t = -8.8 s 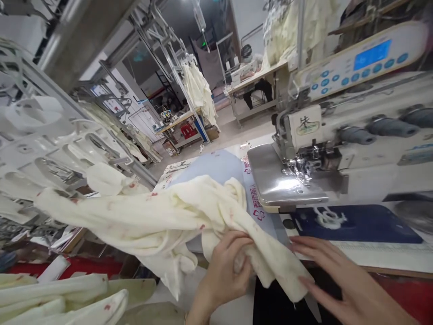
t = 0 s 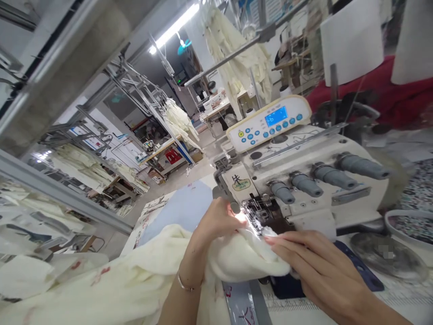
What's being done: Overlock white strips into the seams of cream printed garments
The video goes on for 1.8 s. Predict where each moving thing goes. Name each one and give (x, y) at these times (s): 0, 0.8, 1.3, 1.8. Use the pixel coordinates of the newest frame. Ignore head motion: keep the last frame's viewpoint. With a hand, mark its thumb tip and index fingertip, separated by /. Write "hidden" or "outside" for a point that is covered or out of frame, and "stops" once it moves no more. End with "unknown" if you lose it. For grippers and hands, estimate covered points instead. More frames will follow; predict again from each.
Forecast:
cream printed garment: (152, 275) (151, 272) (148, 265) (111, 295)
white fabric strip: (260, 240) (256, 242) (252, 234) (247, 250)
left hand: (242, 220)/(237, 222) (234, 240)/(241, 218) (231, 222)/(239, 209) (230, 304)/(260, 323)

